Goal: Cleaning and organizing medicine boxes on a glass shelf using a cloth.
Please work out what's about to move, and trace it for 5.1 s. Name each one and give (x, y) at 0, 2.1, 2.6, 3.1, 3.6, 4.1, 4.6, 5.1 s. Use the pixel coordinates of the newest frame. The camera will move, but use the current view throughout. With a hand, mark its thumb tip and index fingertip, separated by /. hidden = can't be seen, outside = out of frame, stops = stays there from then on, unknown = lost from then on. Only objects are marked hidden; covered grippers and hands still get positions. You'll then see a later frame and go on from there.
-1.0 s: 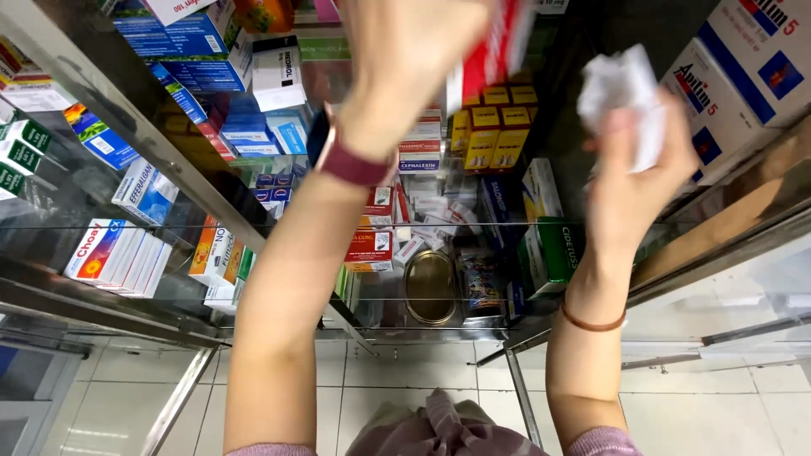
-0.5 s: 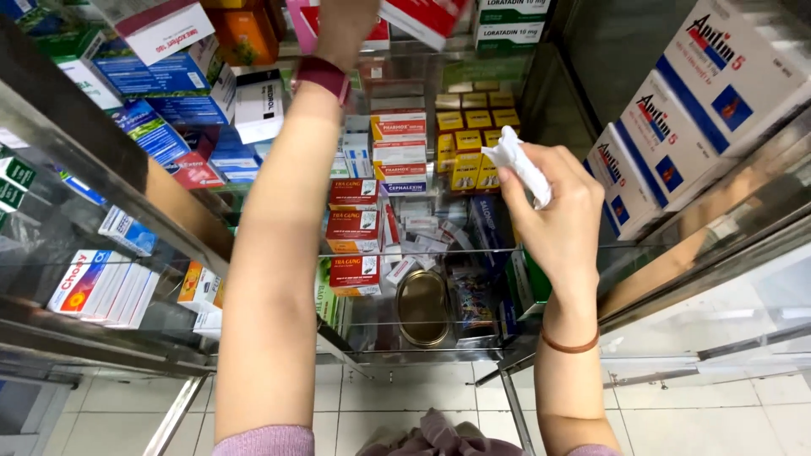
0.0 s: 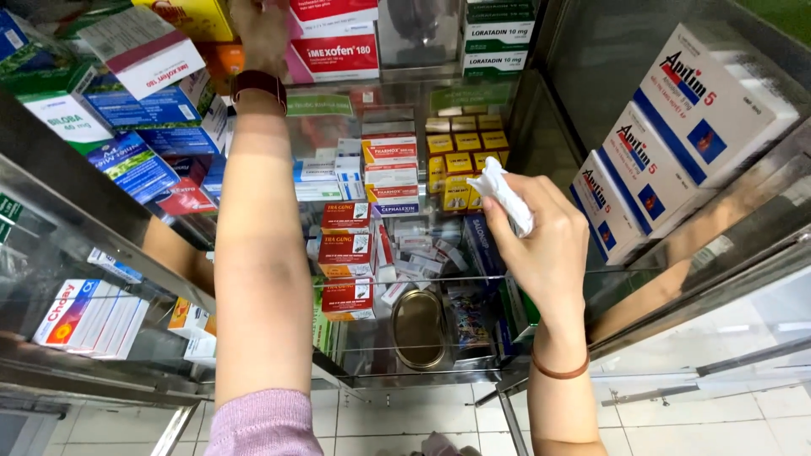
white cloth: (504, 195) (507, 197) (495, 196) (484, 199) (458, 226) (416, 218) (413, 220) (412, 224)
pink and red Imexofen box: (332, 15) (427, 24) hidden hidden hidden hidden hidden hidden
pink and red Imexofen box: (142, 52) (142, 52) (142, 52) hidden hidden hidden (180, 76) outside
left hand: outside (425, 51)/(400, 34) unknown
right hand: (491, 199)/(502, 179) (489, 201)/(501, 181) (479, 203)/(492, 188) (484, 213)/(485, 202) (465, 254)/(461, 222) (421, 247)/(423, 213) (421, 245)/(419, 213) (422, 253)/(418, 220)

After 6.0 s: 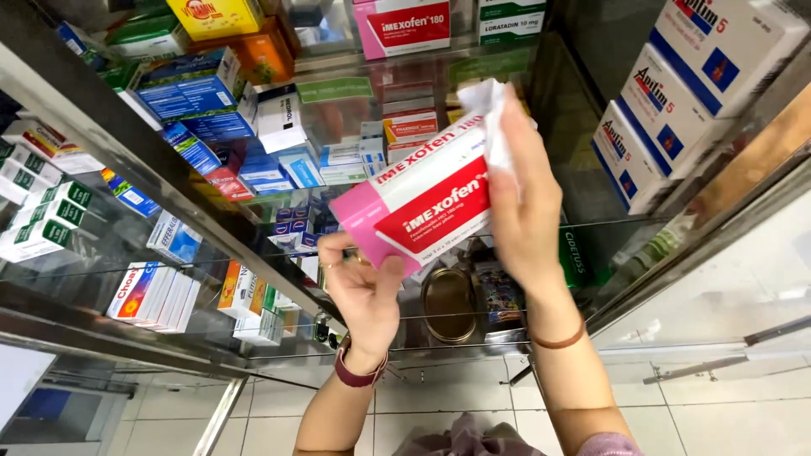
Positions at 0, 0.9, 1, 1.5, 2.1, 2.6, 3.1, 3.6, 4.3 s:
white cloth: (490, 120) (541, 136) (536, 140) (530, 144) (526, 138) (505, 138) (396, 331) (409, 328) (426, 284)
pink and red Imexofen box: (424, 196) (412, 27) (409, 10) outside hidden hidden hidden hidden hidden
left hand: (398, 258)/(358, 241) (376, 11)/(370, 10) (380, 35)/(371, 4) (384, 30)/(379, 6) (399, 22)/(401, 4) (475, 151)/(443, 105) (392, 357)/(394, 288) (398, 321)/(413, 306) (443, 301)/(438, 261)
right hand: (484, 177)/(494, 119) (536, 149)/(553, 130) (531, 150)/(550, 129) (521, 153)/(539, 131) (524, 152)/(535, 128) (479, 185)/(495, 155) (431, 348)/(410, 328) (388, 241)/(401, 191) (432, 306)/(441, 273)

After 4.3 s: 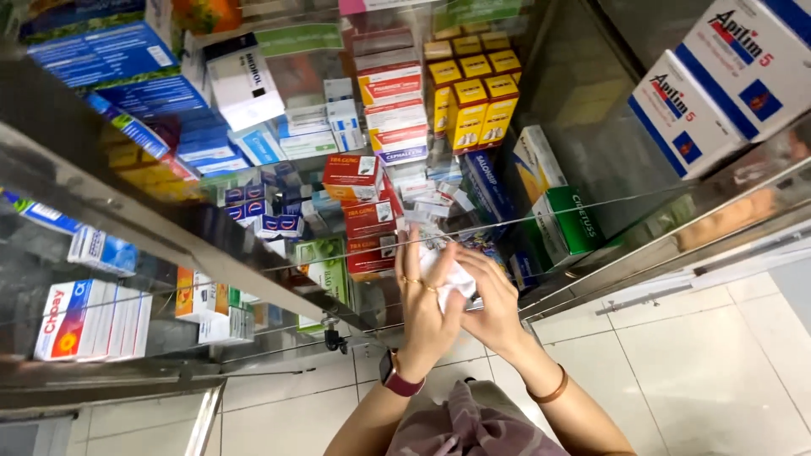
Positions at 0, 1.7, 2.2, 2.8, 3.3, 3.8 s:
white cloth: (444, 275) (451, 322) (453, 327) (435, 338) (400, 316) (429, 267)
red and orange ginger tea box: (371, 257) (371, 257) (371, 257) (374, 257) (396, 262) (448, 282)
left hand: (465, 291)/(457, 249) (448, 298)/(466, 300) (449, 306)/(466, 303) (419, 322)/(432, 318) (393, 321)/(378, 295) (429, 280)/(425, 249)

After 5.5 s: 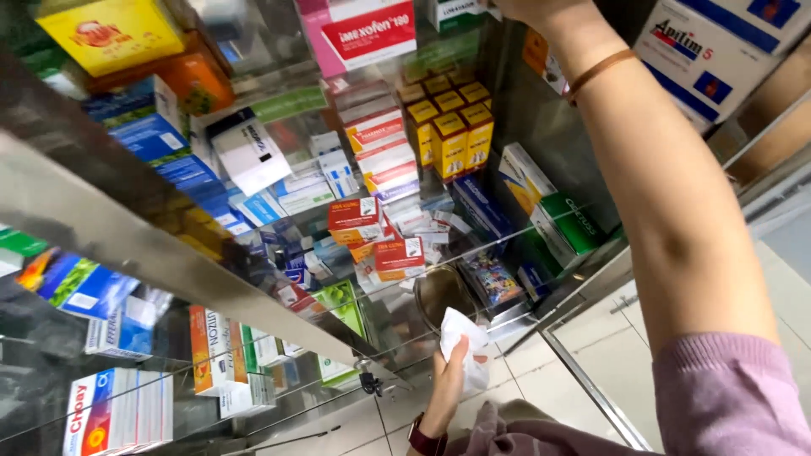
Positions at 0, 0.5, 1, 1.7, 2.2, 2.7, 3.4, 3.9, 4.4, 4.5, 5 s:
white cloth: (464, 345) (450, 342) (457, 353) (407, 340) (415, 319) (435, 329) (424, 325) (431, 330) (434, 331) (435, 330) (429, 326)
red and orange ginger tea box: (399, 258) (399, 258) (399, 258) (403, 284) (443, 316) (447, 312) hidden hidden hidden (601, 43) (601, 43)
left hand: (460, 336)/(476, 335) (446, 335)/(464, 333) (443, 343)/(463, 338) (412, 351)/(393, 320) (430, 325)/(417, 294) (436, 328)/(426, 307) (419, 317)/(420, 303) (429, 329)/(428, 307) (432, 329)/(429, 307) (432, 330)/(430, 307) (430, 334)/(411, 302)

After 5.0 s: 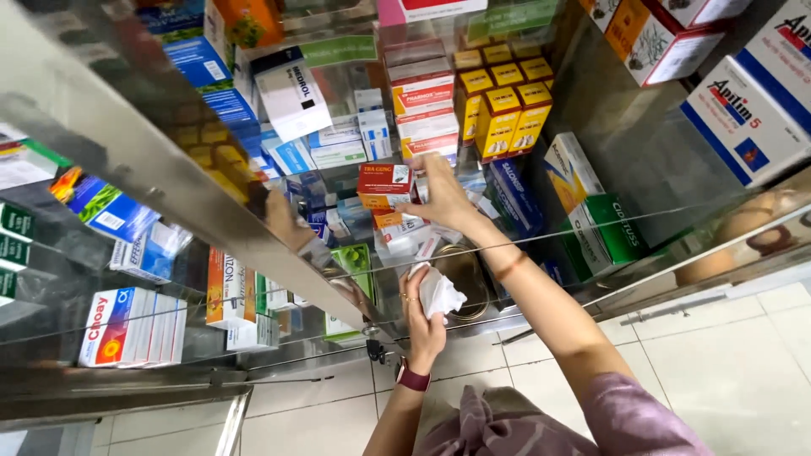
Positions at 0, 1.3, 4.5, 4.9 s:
white cloth: (440, 294) (414, 254) (440, 261) (434, 254)
red and orange ginger tea box: (385, 185) (456, 255) hidden hidden
left hand: (439, 301)/(425, 267) (427, 266)/(423, 244) (438, 273)/(429, 247) (436, 270)/(421, 243)
right hand: (403, 208)/(414, 165) (451, 278)/(466, 237) outside/(734, 446) (444, 230)/(444, 204)

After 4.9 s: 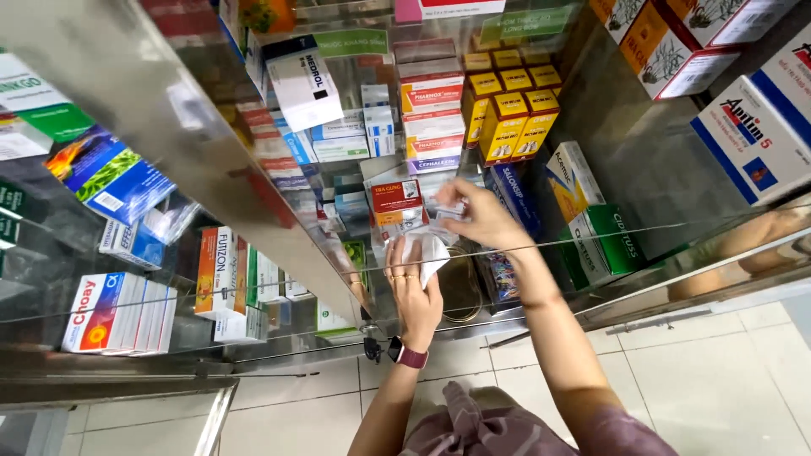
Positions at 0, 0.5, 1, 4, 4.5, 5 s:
white cloth: (428, 255) (419, 256) (452, 259) (441, 251) stops
red and orange ginger tea box: (397, 203) (425, 227) hidden hidden hidden hidden
white and blue Medrol box: (303, 84) (303, 84) (303, 84) (303, 84) (280, 79) (419, 134)
left hand: (430, 271)/(417, 242) (423, 269)/(418, 247) (469, 279)/(474, 253) (442, 265)/(437, 248) stops
right hand: (441, 231)/(442, 204) (437, 250)/(440, 229) (459, 285)/(474, 245) (361, 16)/outside (303, 125)/(314, 83) (448, 167)/(448, 103)

